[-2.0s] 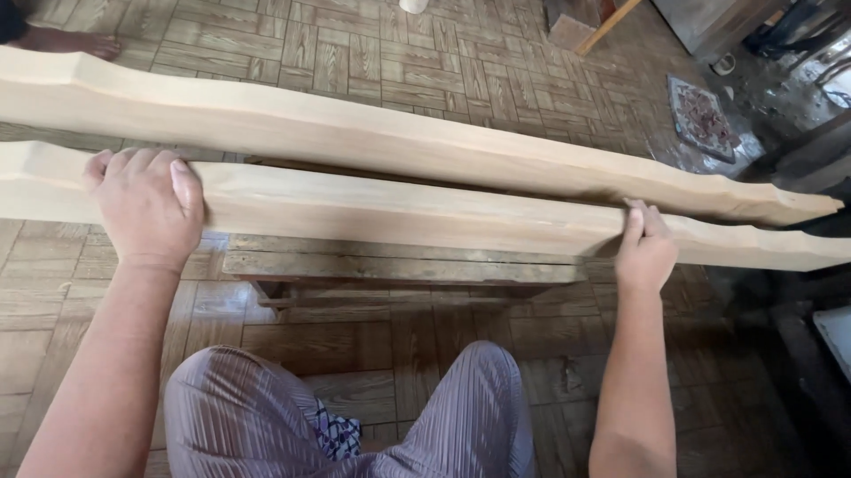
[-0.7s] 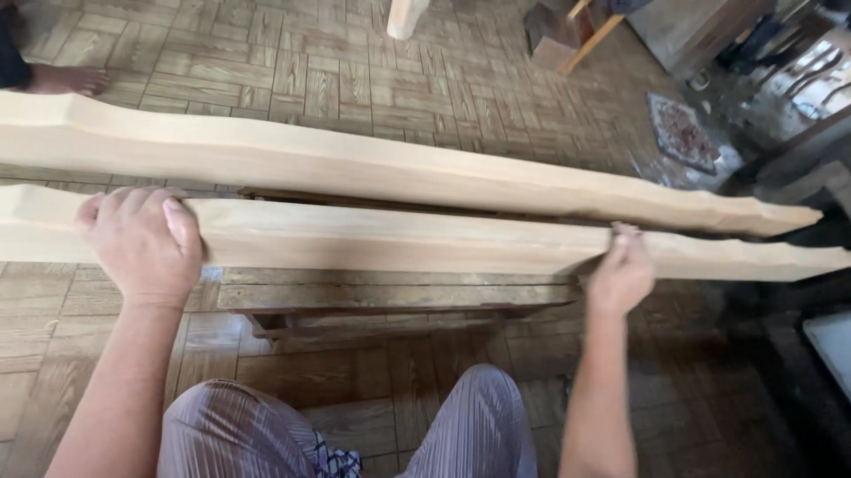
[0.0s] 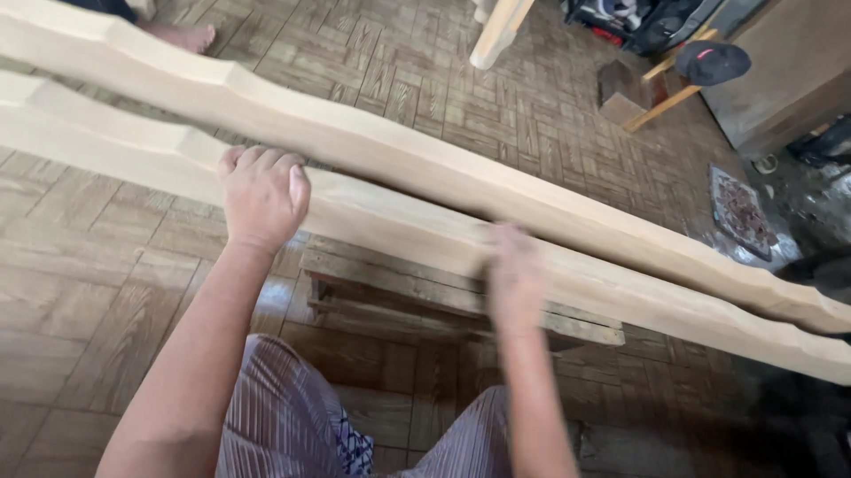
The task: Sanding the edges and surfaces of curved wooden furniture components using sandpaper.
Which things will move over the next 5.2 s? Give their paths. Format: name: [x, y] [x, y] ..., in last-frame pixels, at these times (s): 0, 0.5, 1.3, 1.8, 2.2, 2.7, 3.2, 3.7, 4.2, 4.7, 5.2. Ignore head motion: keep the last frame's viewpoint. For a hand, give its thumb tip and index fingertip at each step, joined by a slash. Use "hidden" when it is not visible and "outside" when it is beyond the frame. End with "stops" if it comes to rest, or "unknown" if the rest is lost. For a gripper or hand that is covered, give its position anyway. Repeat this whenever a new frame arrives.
folded reddish sandpaper: [505, 231] [488, 234] [684, 298] [376, 189] [571, 255] [486, 228] [334, 185] [668, 277] [452, 217] [722, 296] [621, 268]
right hand: [496, 249]/[491, 236] [493, 243]/[490, 231] [682, 307]/[689, 293] [352, 213]/[357, 192] [574, 266]/[565, 258] [490, 235]/[489, 225] [348, 197]/[335, 180] [669, 272]/[671, 277] [461, 233]/[450, 219] [732, 303]/[724, 296] [616, 285]/[616, 270]

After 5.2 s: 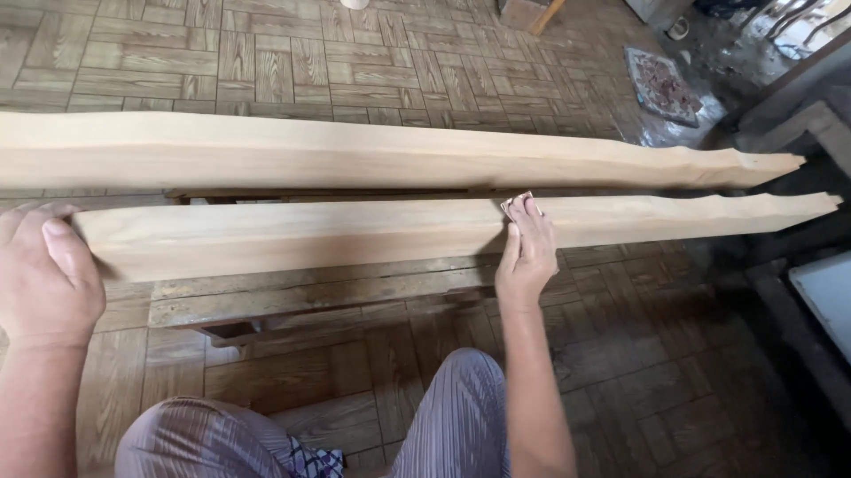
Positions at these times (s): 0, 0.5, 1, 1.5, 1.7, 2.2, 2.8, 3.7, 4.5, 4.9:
folded reddish sandpaper: [516, 204] [673, 196] [417, 196] [489, 190] [526, 187] [164, 205] [438, 194] [307, 205] [382, 239] [285, 284]
left hand: [51, 224]/[72, 210] [50, 223]/[73, 211] [42, 221]/[64, 219] [58, 224]/[79, 220] [63, 223]/[78, 217] [48, 225]/[66, 217] [50, 223]/[71, 216] [53, 224]/[67, 215] [60, 227]/[68, 213] [244, 297]/[241, 259]
right hand: [515, 225]/[511, 208] [681, 203]/[669, 190] [425, 215]/[399, 202] [497, 201]/[487, 189] [529, 189]/[529, 190] [160, 217]/[162, 213] [449, 201]/[433, 191] [332, 240]/[314, 228] [381, 225]/[383, 218] [313, 263]/[295, 242]

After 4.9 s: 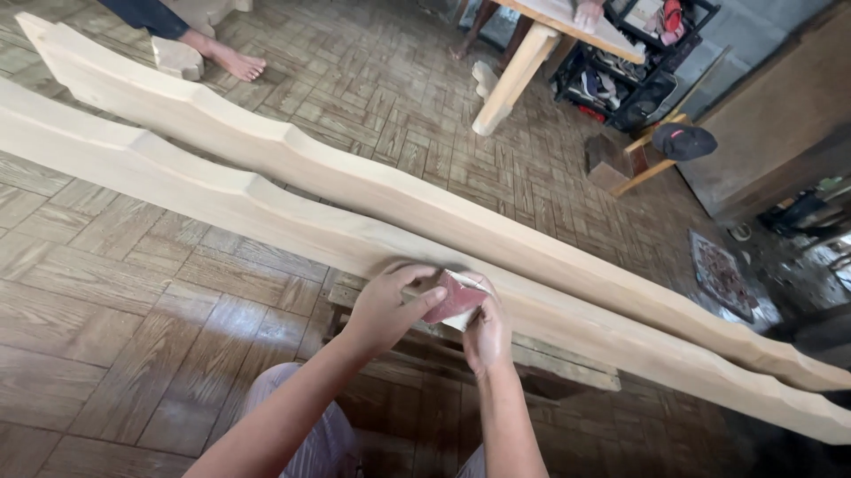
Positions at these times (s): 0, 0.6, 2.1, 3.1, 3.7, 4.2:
folded reddish sandpaper: [453, 299] [483, 311] [381, 237] [294, 191] [430, 235] [445, 248]
left hand: [447, 293]/[436, 271] [497, 314]/[496, 305] [396, 264]/[412, 238] [331, 203]/[321, 196] [453, 246]/[437, 246] [463, 255]/[449, 257]
right hand: [469, 293]/[461, 275] [492, 308]/[486, 292] [552, 279]/[546, 291] stops

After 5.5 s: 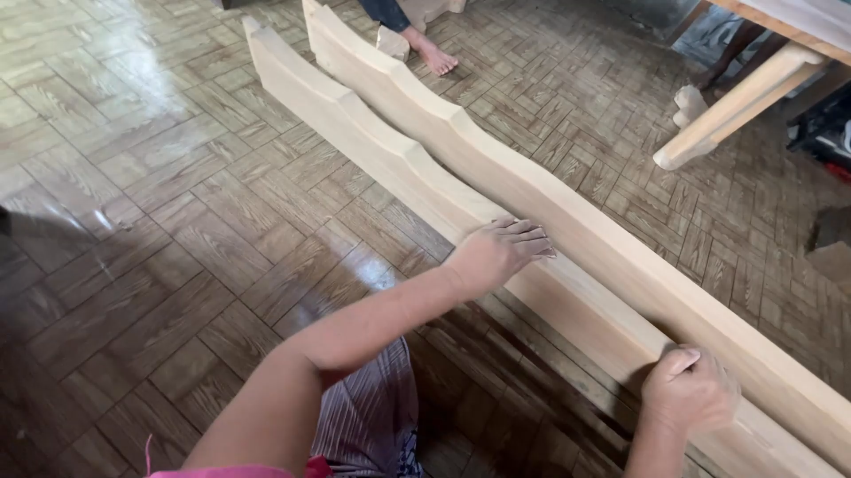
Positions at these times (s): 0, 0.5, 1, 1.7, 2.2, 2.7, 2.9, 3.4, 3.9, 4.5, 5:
folded reddish sandpaper: [532, 243] [419, 147] [431, 172] [428, 150] [433, 170] [386, 134] [406, 143] [405, 151] [415, 137] [405, 151] [398, 158]
left hand: [534, 261]/[549, 248] [427, 160]/[437, 143] [419, 193]/[453, 178] [429, 166]/[442, 154] [427, 186]/[442, 167] [399, 139]/[404, 130] [416, 152]/[416, 145] [407, 164]/[410, 148] [427, 142]/[429, 135] [418, 158]/[415, 145] [407, 182]/[412, 159]

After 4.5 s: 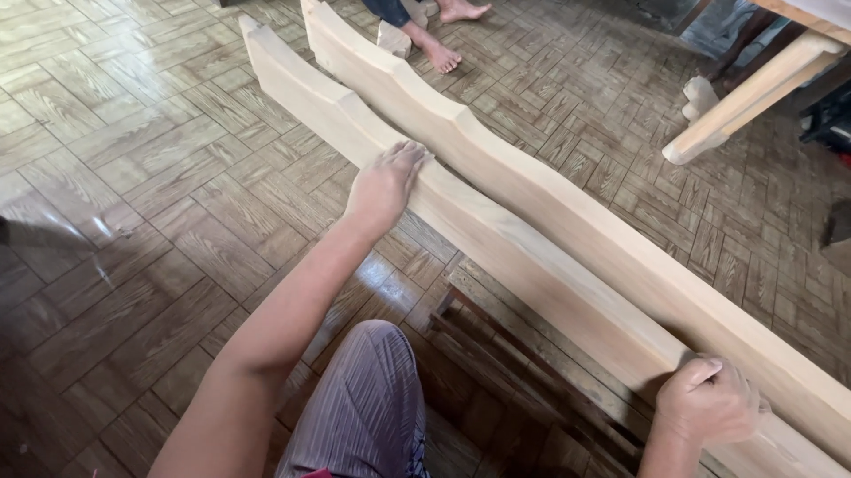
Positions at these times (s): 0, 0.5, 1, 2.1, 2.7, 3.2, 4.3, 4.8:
folded reddish sandpaper: [414, 154] [405, 162] [430, 136] [412, 95] [449, 185] [423, 139] [478, 154] [489, 202]
left hand: [426, 162]/[423, 148] [415, 186]/[420, 163] [443, 142]/[440, 132] [417, 100]/[422, 89] [438, 191]/[468, 188] [420, 170]/[448, 155] [479, 145]/[455, 168] [494, 209]/[506, 204]

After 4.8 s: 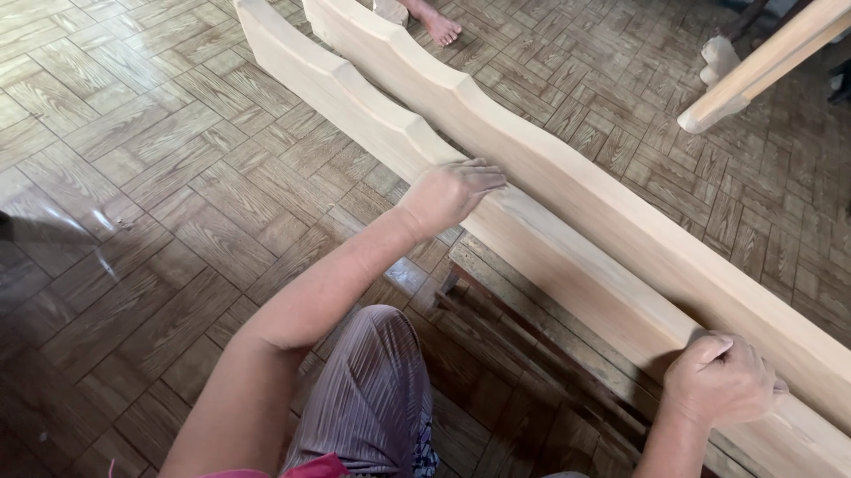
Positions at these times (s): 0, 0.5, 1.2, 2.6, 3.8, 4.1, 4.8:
folded reddish sandpaper: [488, 179] [536, 213] [511, 195] [534, 211] [417, 121] [415, 125] [408, 115]
left hand: [493, 187]/[507, 181] [543, 226]/[564, 221] [529, 207]/[538, 200] [528, 231]/[557, 228] [430, 126]/[430, 114] [430, 131]/[428, 120] [421, 119]/[410, 99]
right hand: [727, 350]/[710, 348] [727, 350]/[716, 353] [729, 348]/[711, 357] [730, 356]/[707, 369] [727, 357]/[715, 364] [721, 351]/[716, 354] [719, 352]/[713, 353]

